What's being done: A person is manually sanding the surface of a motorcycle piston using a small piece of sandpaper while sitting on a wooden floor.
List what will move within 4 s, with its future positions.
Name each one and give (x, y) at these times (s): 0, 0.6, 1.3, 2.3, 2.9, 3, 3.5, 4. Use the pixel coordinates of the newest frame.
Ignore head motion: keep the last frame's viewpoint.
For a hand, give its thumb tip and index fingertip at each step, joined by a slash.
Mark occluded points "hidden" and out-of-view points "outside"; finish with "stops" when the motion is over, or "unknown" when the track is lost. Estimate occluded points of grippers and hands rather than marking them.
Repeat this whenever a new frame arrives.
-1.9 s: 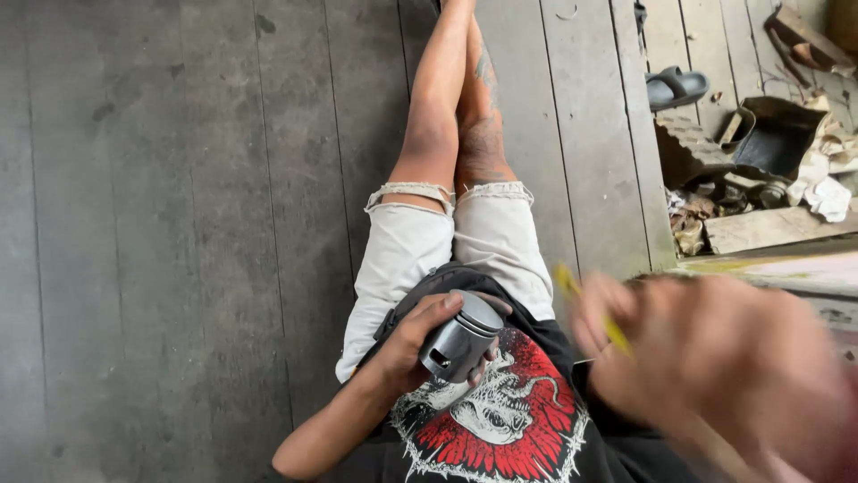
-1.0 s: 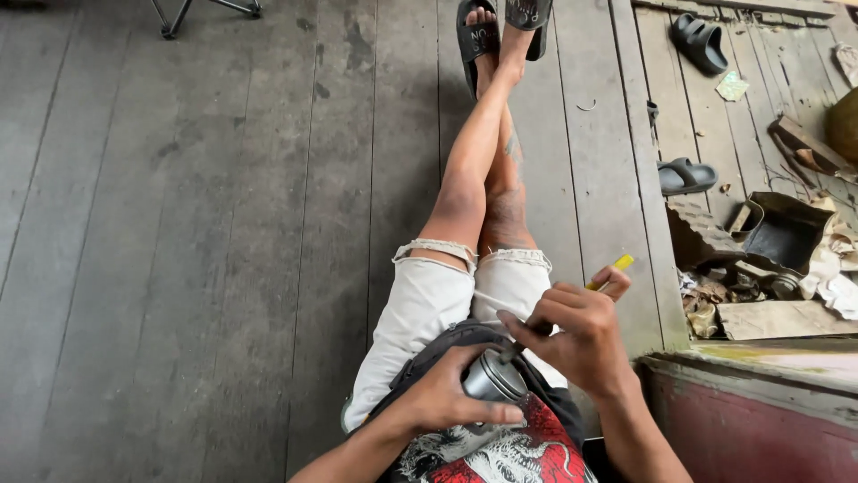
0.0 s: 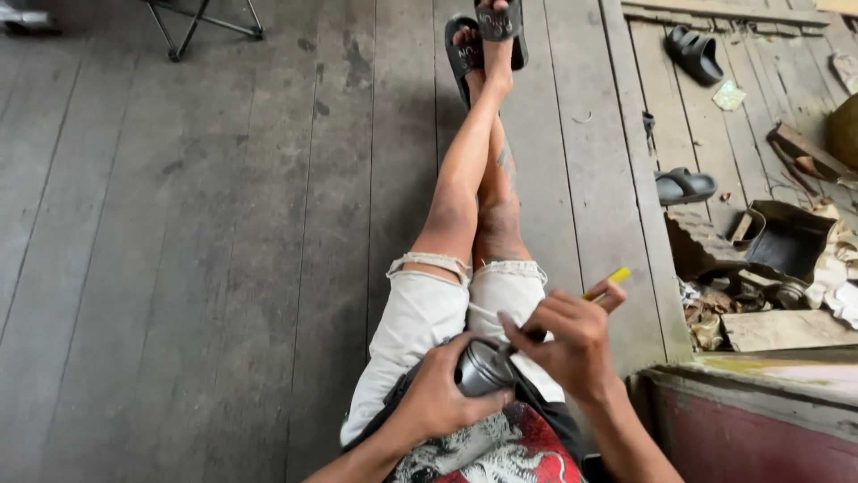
metal motorcycle piston: (483, 370) (477, 372) (481, 371) (500, 344) (504, 303) (502, 298) (486, 261) (478, 246)
yellow-handled sanding tool: (566, 311) (550, 321) (561, 320) (594, 308) (606, 279) (617, 284) (609, 238) (583, 208)
left hand: (503, 404)/(498, 358) (503, 396)/(496, 358) (505, 397)/(494, 363) (519, 371)/(514, 318) (509, 331)/(508, 253) (520, 321)/(507, 241) (508, 283)/(496, 207) (496, 276)/(479, 201)
right hand: (505, 329)/(528, 353) (486, 334)/(509, 362) (496, 327)/(520, 354) (525, 308)/(546, 338) (548, 262)/(562, 302) (551, 260)/(566, 306) (504, 237)/(556, 273) (479, 222)/(549, 235)

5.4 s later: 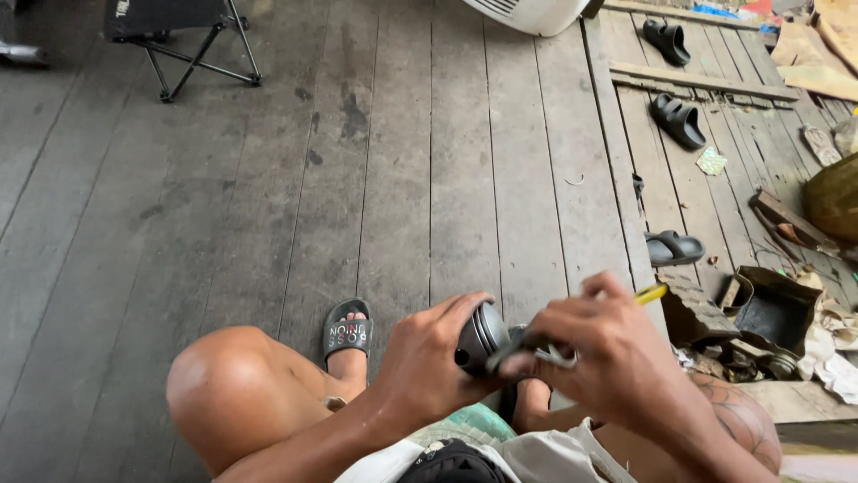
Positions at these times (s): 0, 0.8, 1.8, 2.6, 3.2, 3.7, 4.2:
metal motorcycle piston: (479, 339) (481, 346) (479, 348) (478, 349) (482, 353) (481, 357) (482, 360)
yellow-handled sanding tool: (576, 326) (593, 338) (589, 323) stops
left hand: (503, 375)/(488, 298) (512, 379)/(488, 301) (507, 389)/(496, 328) (502, 391)/(496, 338) (509, 396)/(497, 347) (516, 396)/(502, 351) (508, 404)/(507, 356)
right hand: (505, 377)/(534, 359) (515, 379)/(542, 367) (521, 370)/(541, 360) (515, 368)/(551, 358) (519, 386)/(541, 370) (531, 384)/(546, 370) (532, 379)/(559, 366)

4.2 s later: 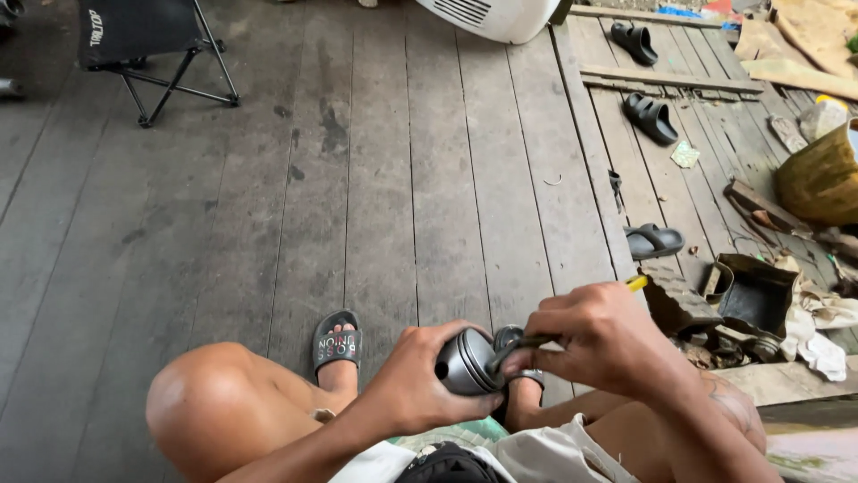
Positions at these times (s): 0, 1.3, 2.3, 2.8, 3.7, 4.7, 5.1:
yellow-handled sanding tool: (566, 323) (568, 324) (572, 329) (577, 328) (551, 362) (549, 367) (569, 358)
left hand: (493, 403)/(490, 357) (492, 395)/(486, 320) (467, 368)/(475, 305) (455, 368)/(471, 304) (458, 369)/(474, 309) (460, 371)/(471, 309) (467, 379)/(475, 313)
right hand: (515, 377)/(540, 363) (522, 373)/(536, 362) (515, 377)/(531, 373) (518, 376)/(535, 370) (513, 399)/(527, 390) (502, 413)/(529, 397) (502, 406)/(538, 389)

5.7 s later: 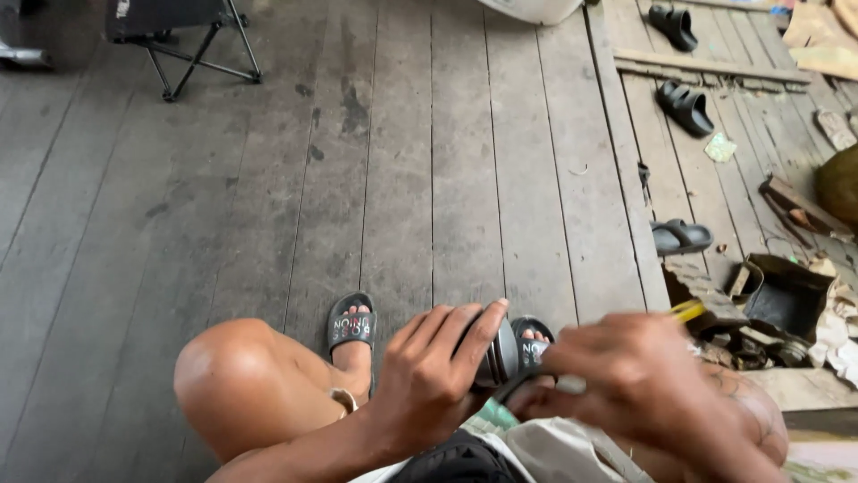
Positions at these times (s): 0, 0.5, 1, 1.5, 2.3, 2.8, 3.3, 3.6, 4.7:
yellow-handled sanding tool: (597, 350) (610, 342) (630, 337) (591, 367) (631, 341) (604, 356) (585, 371) (607, 356) (603, 353)

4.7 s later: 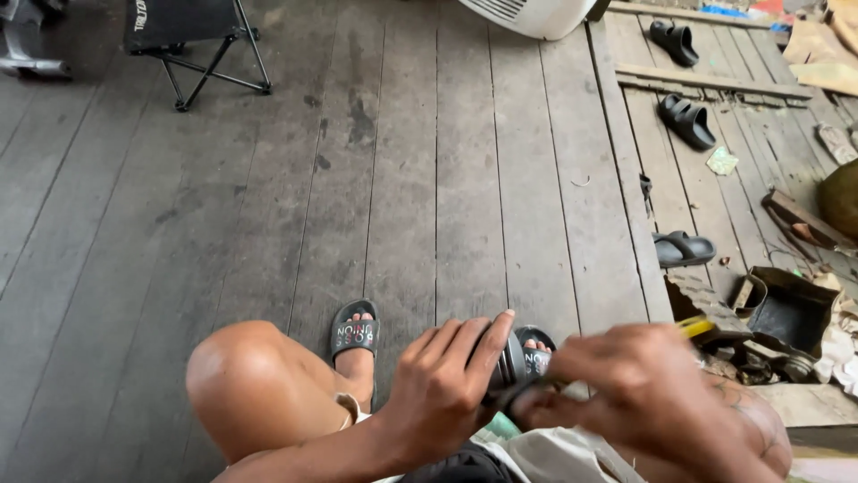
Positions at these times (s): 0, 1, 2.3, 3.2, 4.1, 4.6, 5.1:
yellow-handled sanding tool: (603, 361) (611, 354) (578, 370) (594, 359) (578, 374) (592, 359) (596, 357)
left hand: (499, 380)/(505, 310) (506, 389)/(511, 318) (500, 392)/(505, 313) (517, 403)/(509, 320) (529, 417)/(508, 326) (513, 413)/(511, 328) (516, 406)/(506, 325)
right hand: (531, 395)/(573, 389) (529, 394)/(565, 398) (506, 408)/(551, 397) (522, 394)/(567, 385) (516, 409)/(551, 402) (520, 405)/(560, 391) (526, 414)/(552, 400)

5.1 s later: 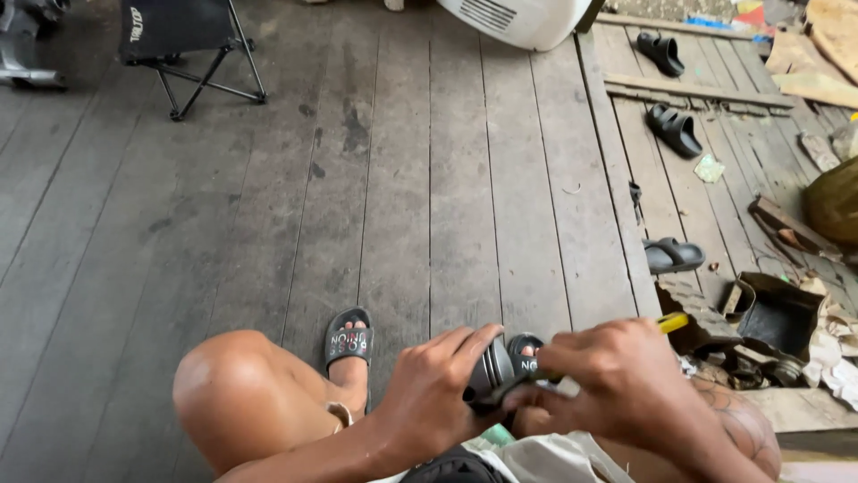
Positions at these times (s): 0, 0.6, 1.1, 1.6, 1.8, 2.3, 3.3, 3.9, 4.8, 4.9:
yellow-handled sanding tool: (586, 357) (571, 371) (584, 361) (582, 365) (587, 357) (577, 368) (566, 383) (647, 315) (616, 343) (605, 346)
left hand: (508, 408)/(497, 327) (496, 414)/(499, 334) (507, 415)/(502, 334) (506, 415)/(502, 333) (514, 411)/(502, 336) (507, 416)/(500, 335) (508, 417)/(497, 337) (492, 396)/(489, 314) (499, 401)/(490, 314) (501, 401)/(493, 316)
right hand: (518, 415)/(543, 401) (511, 412)/(549, 397) (512, 409)/(551, 398) (514, 411)/(543, 402) (516, 420)/(552, 403) (517, 416)/(542, 403) (507, 421)/(544, 414) (576, 330)/(608, 329) (548, 415)/(582, 367) (532, 425)/(574, 365)

